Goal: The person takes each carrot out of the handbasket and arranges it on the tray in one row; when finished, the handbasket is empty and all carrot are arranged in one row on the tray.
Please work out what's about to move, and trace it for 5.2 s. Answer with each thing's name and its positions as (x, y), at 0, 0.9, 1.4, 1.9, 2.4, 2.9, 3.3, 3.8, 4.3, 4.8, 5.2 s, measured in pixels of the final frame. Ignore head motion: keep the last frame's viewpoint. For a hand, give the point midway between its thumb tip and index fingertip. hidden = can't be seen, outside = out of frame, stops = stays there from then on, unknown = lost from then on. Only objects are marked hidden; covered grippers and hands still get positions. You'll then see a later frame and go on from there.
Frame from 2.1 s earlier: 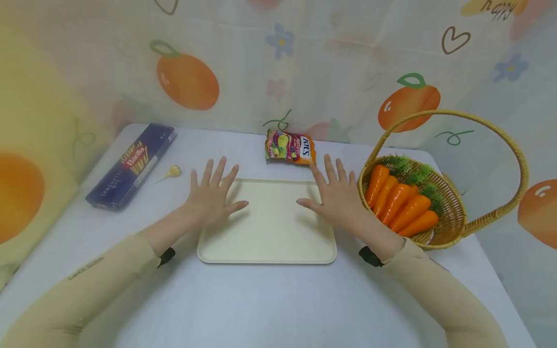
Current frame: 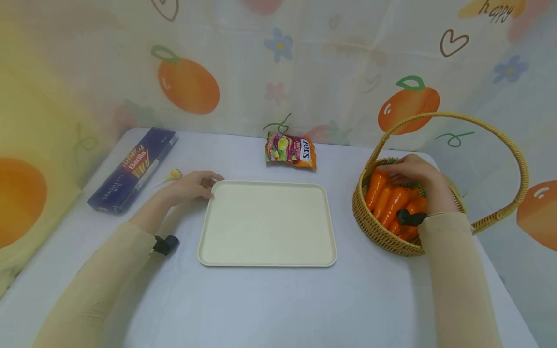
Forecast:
orange toy carrot with green top: (376, 188) (376, 189) (380, 190) (386, 176) (372, 177) (345, 181) (317, 188) (283, 202) (251, 211) (235, 209) (222, 213)
right hand: (376, 173) (374, 177) (376, 175) (391, 154) (375, 154) (346, 156) (316, 165) (282, 179) (249, 187) (234, 186) (222, 188)

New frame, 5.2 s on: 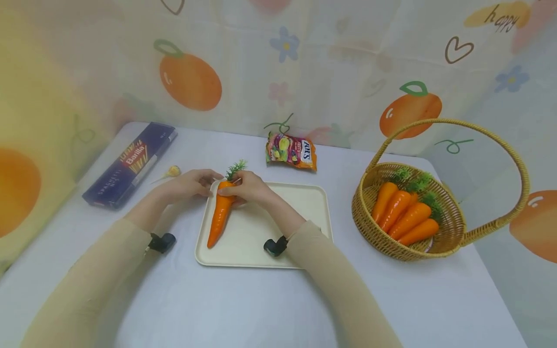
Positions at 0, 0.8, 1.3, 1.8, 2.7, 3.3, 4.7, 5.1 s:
right hand: (221, 187) (218, 188) (219, 188) (230, 179) (271, 127) (344, 139) (402, 189) (395, 189)

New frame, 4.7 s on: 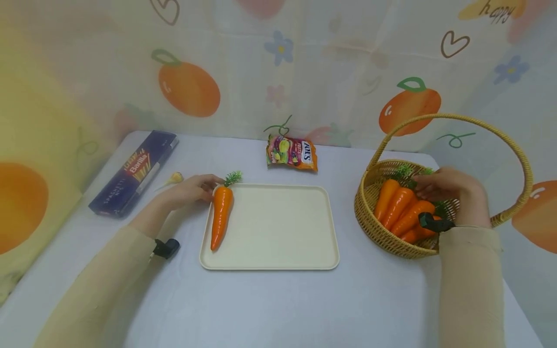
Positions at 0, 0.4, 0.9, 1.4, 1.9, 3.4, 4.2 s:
orange toy carrot with green top: (399, 205) (394, 204) (393, 205) (391, 206) (392, 204) (378, 186) (322, 189)
right hand: (404, 186) (397, 186) (392, 187) (389, 191) (388, 191) (380, 163) (323, 163)

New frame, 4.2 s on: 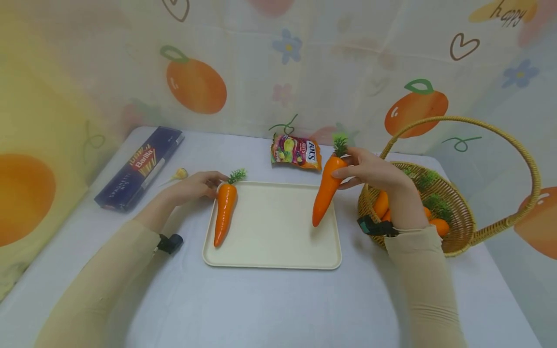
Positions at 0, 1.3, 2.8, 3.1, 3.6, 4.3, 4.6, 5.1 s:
orange toy carrot with green top: (327, 189) (255, 214) (242, 216) stops
right hand: (328, 162) (252, 190) (244, 192) (245, 191) (247, 190) (256, 172) (267, 155) (306, 124)

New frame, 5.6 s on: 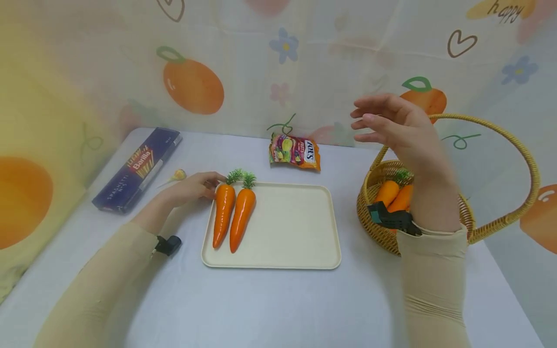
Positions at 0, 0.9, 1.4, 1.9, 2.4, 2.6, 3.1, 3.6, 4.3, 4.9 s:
right hand: (355, 113) (398, 153) (392, 169) (382, 177) (374, 182) (372, 183) (372, 184) (373, 184) (391, 165) (378, 161)

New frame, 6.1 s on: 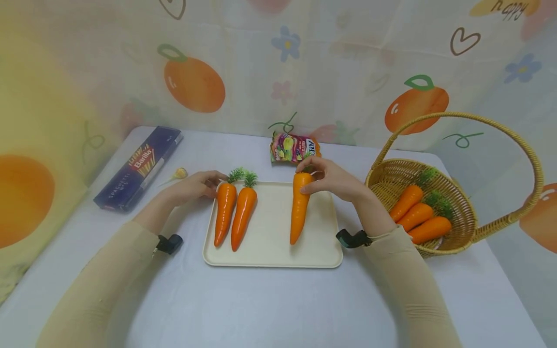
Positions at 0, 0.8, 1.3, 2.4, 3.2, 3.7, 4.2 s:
lighter orange toy carrot with green top: (299, 206) (271, 218) (264, 221) (263, 217) stops
right hand: (295, 181) (265, 194) (259, 197) (257, 194) (264, 186) (284, 163) (327, 133)

